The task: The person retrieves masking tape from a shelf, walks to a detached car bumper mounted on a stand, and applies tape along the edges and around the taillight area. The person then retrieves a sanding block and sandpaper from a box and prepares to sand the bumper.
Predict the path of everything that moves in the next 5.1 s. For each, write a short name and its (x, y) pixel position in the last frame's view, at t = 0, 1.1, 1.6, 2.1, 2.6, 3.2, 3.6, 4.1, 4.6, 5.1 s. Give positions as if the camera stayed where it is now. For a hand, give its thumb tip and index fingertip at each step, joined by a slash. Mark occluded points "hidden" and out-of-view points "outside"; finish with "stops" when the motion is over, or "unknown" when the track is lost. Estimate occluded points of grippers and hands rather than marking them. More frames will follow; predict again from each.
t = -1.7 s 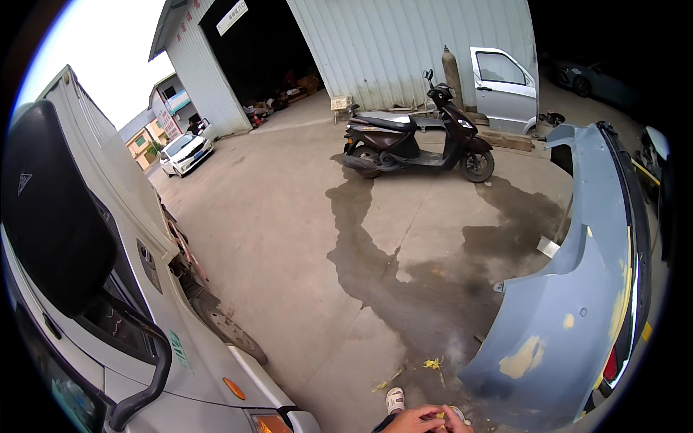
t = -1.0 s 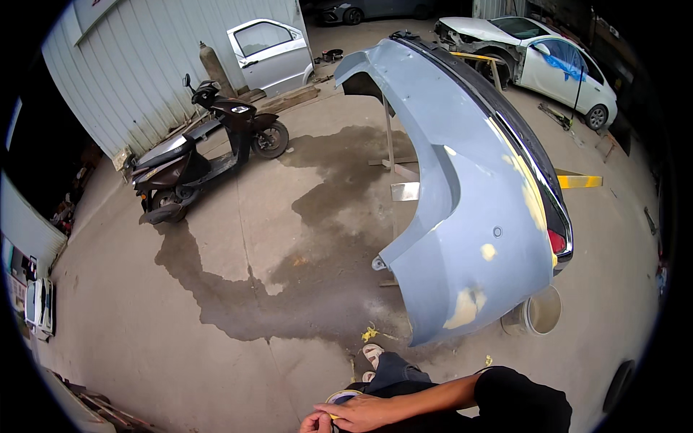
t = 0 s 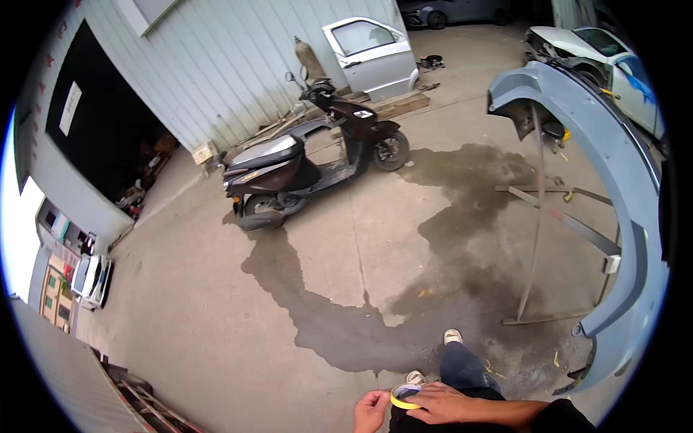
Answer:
yellow masking tape roll: (408, 396) (402, 156) (400, 110) (431, 74) (464, 67) (495, 62) (514, 67) (524, 68) (520, 61) (517, 56)
dark blue cloth: (558, 65) (558, 65) (558, 65) (558, 65) (558, 65) (558, 65) (558, 65) (567, 69) (577, 76) (577, 76)
left hand: (383, 396)/(387, 398) (396, 160)/(398, 164) (393, 114)/(395, 118) (420, 80)/(420, 83) (454, 66)/(452, 68) (500, 68)/(498, 70) (543, 63)/(552, 63) (570, 71)/(574, 74) (557, 63)/(559, 64) (531, 86)/(532, 91)
right hand: (412, 414)/(406, 401) (403, 149)/(400, 150) (394, 104)/(395, 104) (422, 72)/(423, 74) (450, 54)/(452, 57) (489, 57)/(495, 61) (512, 62)/(517, 69) (525, 65)/(525, 70) (521, 60)/(520, 62) (519, 54)/(517, 55)

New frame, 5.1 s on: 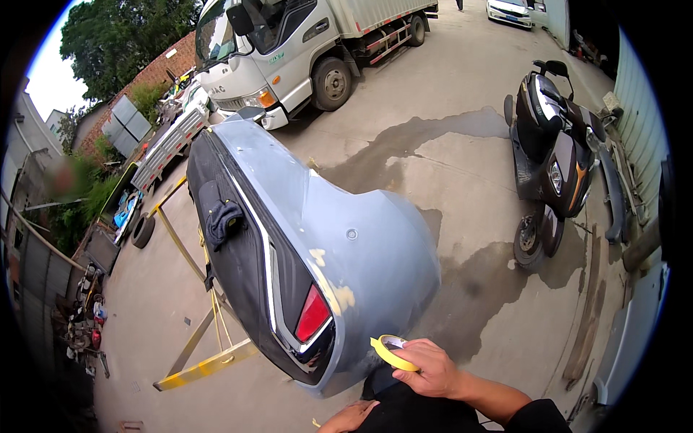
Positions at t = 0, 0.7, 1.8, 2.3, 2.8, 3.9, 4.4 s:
yellow masking tape roll: (395, 353) (356, 353) (348, 343) (343, 347) (343, 349) (339, 368) (334, 369)
left hand: (371, 404)/(369, 396) (333, 347)/(334, 342) (280, 227)/(274, 225) (297, 263)/(298, 259) (303, 277)/(309, 274) (314, 313)/(332, 304) (310, 309)/(327, 302)
right hand: (392, 376)/(394, 353) (353, 378)/(349, 357) (355, 338)/(351, 340) (348, 338)/(345, 345) (349, 336)/(345, 345) (342, 343)/(346, 366) (340, 343)/(342, 367)

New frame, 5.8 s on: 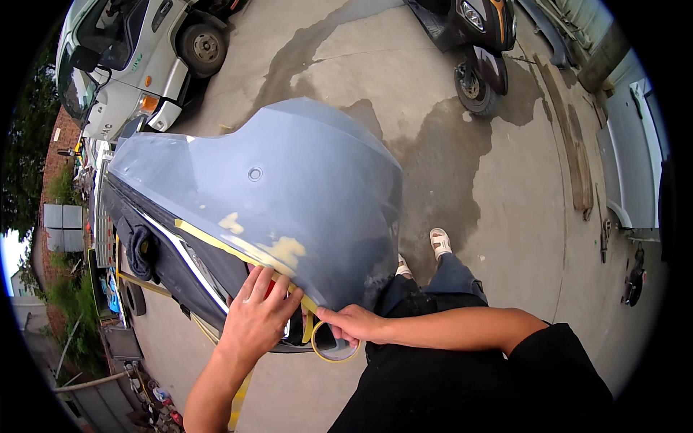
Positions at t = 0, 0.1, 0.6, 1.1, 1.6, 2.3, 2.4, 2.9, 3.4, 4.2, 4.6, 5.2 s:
yellow masking tape roll: (336, 339) (336, 339) (332, 338) (328, 347) (326, 339) (333, 334) (335, 339) (338, 345) (331, 344) (384, 344) (362, 369) (369, 376)
left hand: (285, 308)/(297, 290) (287, 306)/(296, 290) (300, 315)/(305, 299) (303, 323)/(307, 301) (311, 327)/(308, 304) (316, 334)/(313, 314) (317, 339)/(312, 316) (319, 342)/(315, 317) (320, 340)/(317, 314) (359, 377)/(357, 369) (360, 368)/(355, 352) (362, 378)/(363, 366)
right hand: (320, 309)/(342, 336) (318, 308)/(342, 336) (313, 307)/(338, 333) (328, 319)/(335, 341) (322, 315)/(330, 337) (348, 313)/(340, 328) (349, 319)/(342, 334) (331, 325)/(327, 326) (330, 321)/(329, 326) (387, 323)/(384, 322) (361, 362)/(356, 340) (373, 355)/(368, 343)

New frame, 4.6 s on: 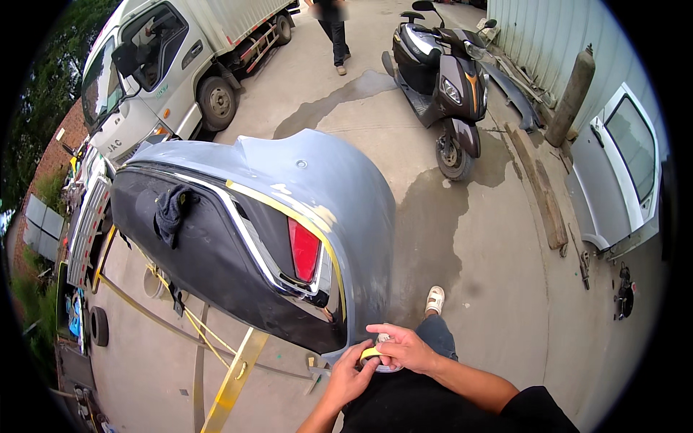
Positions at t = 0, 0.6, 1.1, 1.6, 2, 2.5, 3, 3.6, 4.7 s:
yellow masking tape roll: (380, 356) (390, 358) (232, 244) (234, 245) (234, 245) hidden hidden hidden hidden
left hand: (377, 357)/(369, 344) (381, 363)/(380, 353) (264, 275)/(244, 257) (359, 318)/(354, 302) (454, 341)/(455, 319) (530, 289)/(525, 284) (570, 270)/(563, 272) (598, 202)/(598, 201) (622, 202)/(621, 200)
right hand: (379, 346)/(370, 330) (391, 336)/(383, 330) (393, 330)/(387, 329) (391, 334)/(385, 333) (420, 346)/(409, 336) (492, 299)/(487, 291) (531, 275)/(527, 270) (587, 209)/(584, 210) (615, 209)/(612, 210)

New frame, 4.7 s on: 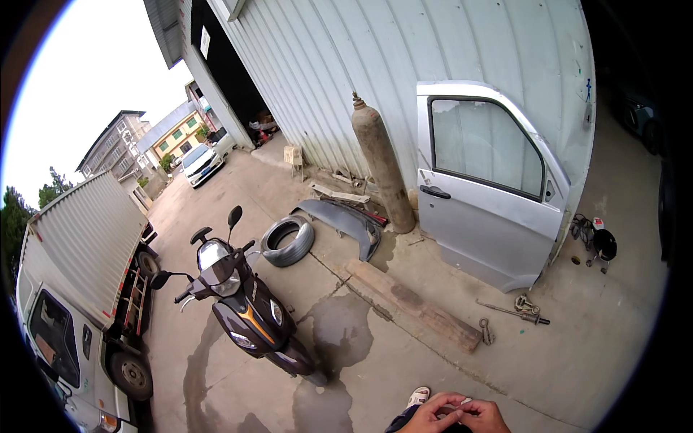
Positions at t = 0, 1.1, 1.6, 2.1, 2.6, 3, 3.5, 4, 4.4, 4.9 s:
left hand: (459, 414)/(461, 402) (444, 403)/(447, 392) (446, 399)/(448, 386) (452, 400)/(454, 385) (447, 398)/(451, 385) (447, 399)/(451, 383) (448, 400)/(449, 379) (448, 397)/(448, 381) (413, 356)/(419, 338) (411, 340)/(428, 325)
right hand: (457, 414)/(455, 412) (444, 398)/(444, 394) (444, 398)/(445, 394) (446, 398)/(447, 394) (446, 394)/(449, 390) (445, 399)/(445, 395) (444, 397)/(444, 394) (442, 394)/(447, 394) (455, 392)/(452, 394) (460, 396)/(455, 398)

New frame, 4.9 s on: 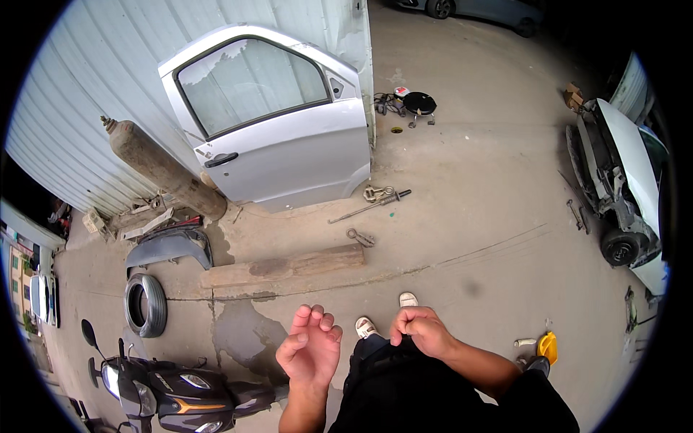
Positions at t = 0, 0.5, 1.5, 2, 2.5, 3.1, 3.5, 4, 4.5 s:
left hand: (304, 337)/(305, 309) (379, 300)/(388, 278) (544, 250)/(551, 245) (584, 218)/(583, 220) (553, 226)/(551, 227) (521, 240)/(518, 240) (529, 224)/(524, 226) (522, 175)/(522, 178) (527, 139)/(525, 144)
right hand: (406, 328)/(405, 334) (459, 303)/(456, 312) (563, 258)/(559, 257) (600, 245)/(599, 240) (606, 260)/(607, 258) (613, 219)/(613, 220) (605, 160)/(605, 161) (573, 116)/(573, 117) (543, 80)/(545, 81)

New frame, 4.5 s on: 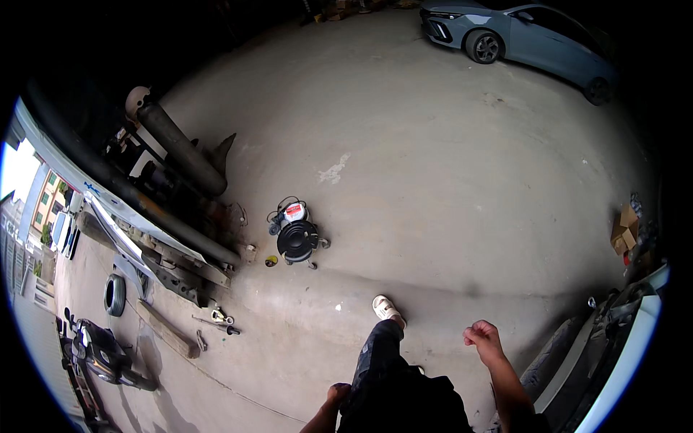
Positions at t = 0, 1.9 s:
left hand: (351, 388)/(350, 389) (282, 162)/(284, 167)
right hand: (469, 331)/(473, 335) (341, 122)/(344, 123)

